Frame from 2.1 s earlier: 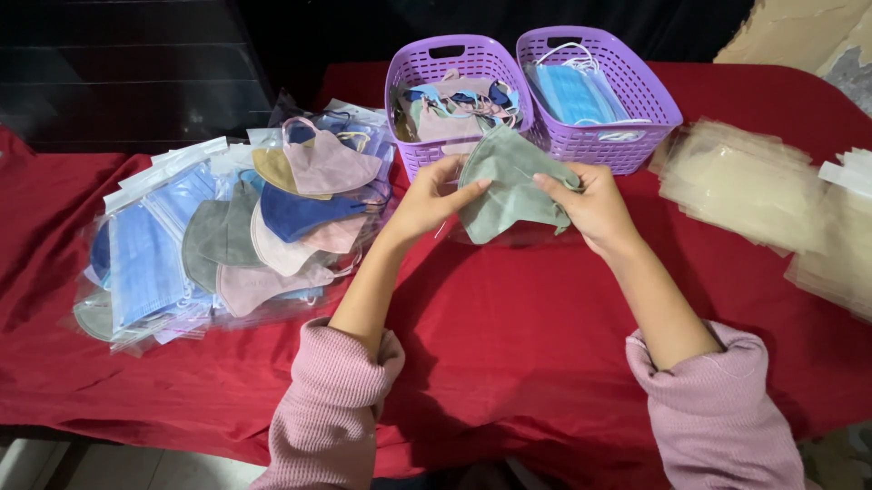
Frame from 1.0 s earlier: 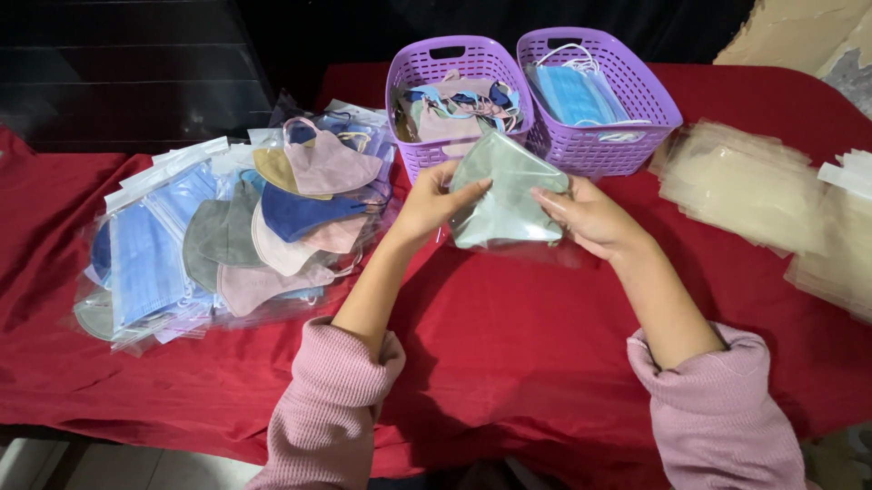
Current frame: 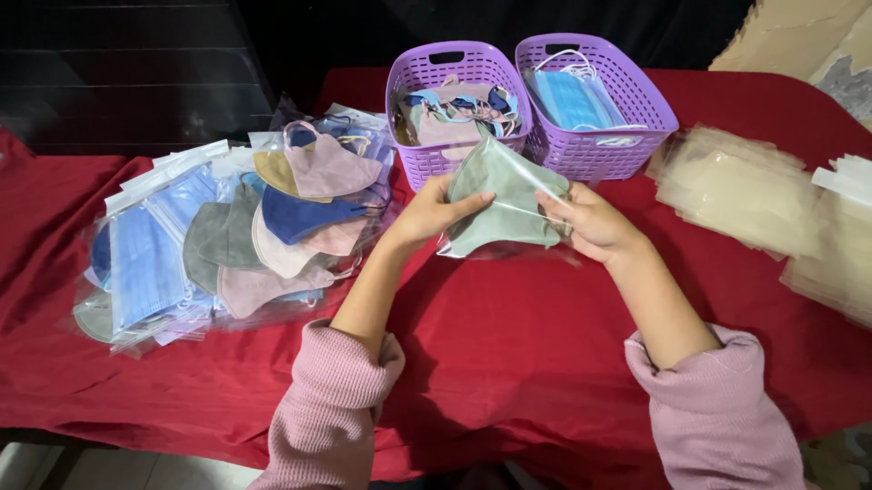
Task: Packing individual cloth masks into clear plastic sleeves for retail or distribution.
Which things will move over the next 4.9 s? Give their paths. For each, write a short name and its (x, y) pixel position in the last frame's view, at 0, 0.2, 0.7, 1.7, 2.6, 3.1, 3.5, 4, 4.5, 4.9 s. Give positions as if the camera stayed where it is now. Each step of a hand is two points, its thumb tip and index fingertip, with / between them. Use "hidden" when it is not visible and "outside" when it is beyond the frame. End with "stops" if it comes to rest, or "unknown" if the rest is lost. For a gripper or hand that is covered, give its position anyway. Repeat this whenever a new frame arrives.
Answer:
green cloth mask in clear sleeve: (504, 201) (505, 208) (394, 128) (351, 162) stops
clear plastic sleeve: hidden hidden hidden (711, 177) (711, 133) (492, 203) (490, 226) (552, 191) (537, 194) (533, 196)
left hand: (495, 199)/(486, 201) (502, 207)/(495, 205) (388, 134)/(363, 129) (399, 191)/(377, 189) (383, 139)/(386, 140) (478, 193)/(477, 174) (472, 177)/(467, 151) (490, 127)/(474, 138) (495, 117)/(468, 126) (492, 114)/(480, 119)
right hand: (529, 192)/(525, 191) (536, 199)/(525, 192) (600, 151)/(564, 123) (668, 195)/(692, 200) (707, 137)/(705, 134) (493, 234)/(490, 220) (525, 189)/(529, 164) (587, 166)/(587, 149) (582, 167)/(580, 150) (581, 170)/(578, 152)

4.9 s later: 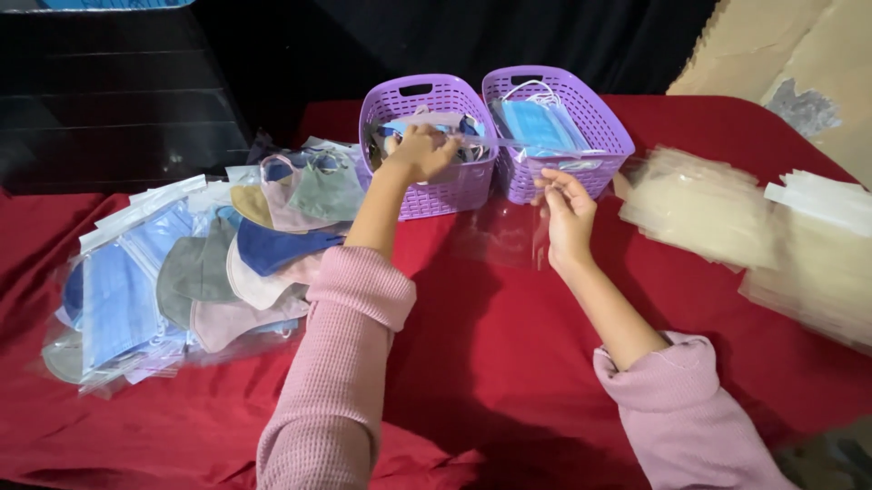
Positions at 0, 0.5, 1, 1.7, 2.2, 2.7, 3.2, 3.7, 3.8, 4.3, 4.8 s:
clear plastic sleeve: (504, 212) (485, 210) (478, 216) (448, 232) (453, 230) stops
pale pink cloth mask: (414, 155) (414, 155) (414, 155) (438, 153) (481, 154) (526, 144) (572, 119) (530, 154) (531, 154) (507, 187) (489, 200)
left hand: (462, 137)/(452, 142) (460, 176)/(462, 155) (456, 196)/(461, 187) (449, 197)/(455, 202) (448, 199)/(452, 198) (453, 205)/(457, 202) (454, 205)/(459, 206) (460, 214)/(462, 208) (459, 214)/(462, 208) (461, 219)/(465, 209) (462, 222)/(465, 210)
right hand: (547, 186)/(544, 170) (526, 192)/(526, 173) (538, 185)/(534, 172) (482, 172)/(481, 141) (524, 141)/(523, 140) (555, 146)/(570, 127) (597, 130)/(613, 122) (563, 144)/(568, 141) (568, 142)/(571, 143) (547, 161)/(530, 168) (517, 179)/(501, 187)

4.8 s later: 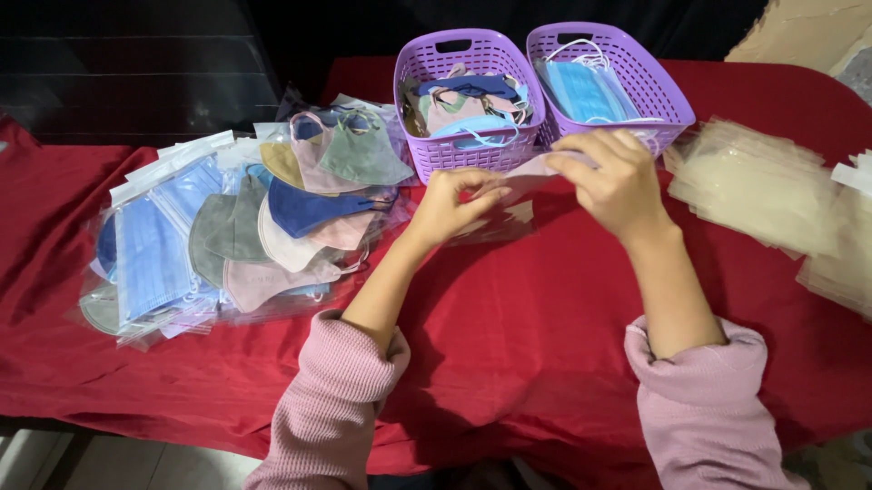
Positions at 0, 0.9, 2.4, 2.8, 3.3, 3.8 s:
clear plastic sleeve: (496, 210) (500, 200) (515, 188) (517, 184) (521, 186) (528, 193)
pale pink cloth mask: (538, 173) (498, 177) (520, 169) (520, 164) (516, 171) (518, 180)
left hand: (503, 195)/(507, 183) (516, 201)/(493, 146) (486, 164)/(481, 154) (485, 159)/(478, 139) (491, 168)/(486, 153) (501, 188)/(500, 155)
right hand: (571, 151)/(551, 159) (523, 177)/(516, 176) (555, 156)/(562, 136) (561, 153)/(568, 138) (550, 159)/(554, 138) (543, 168)/(532, 156)

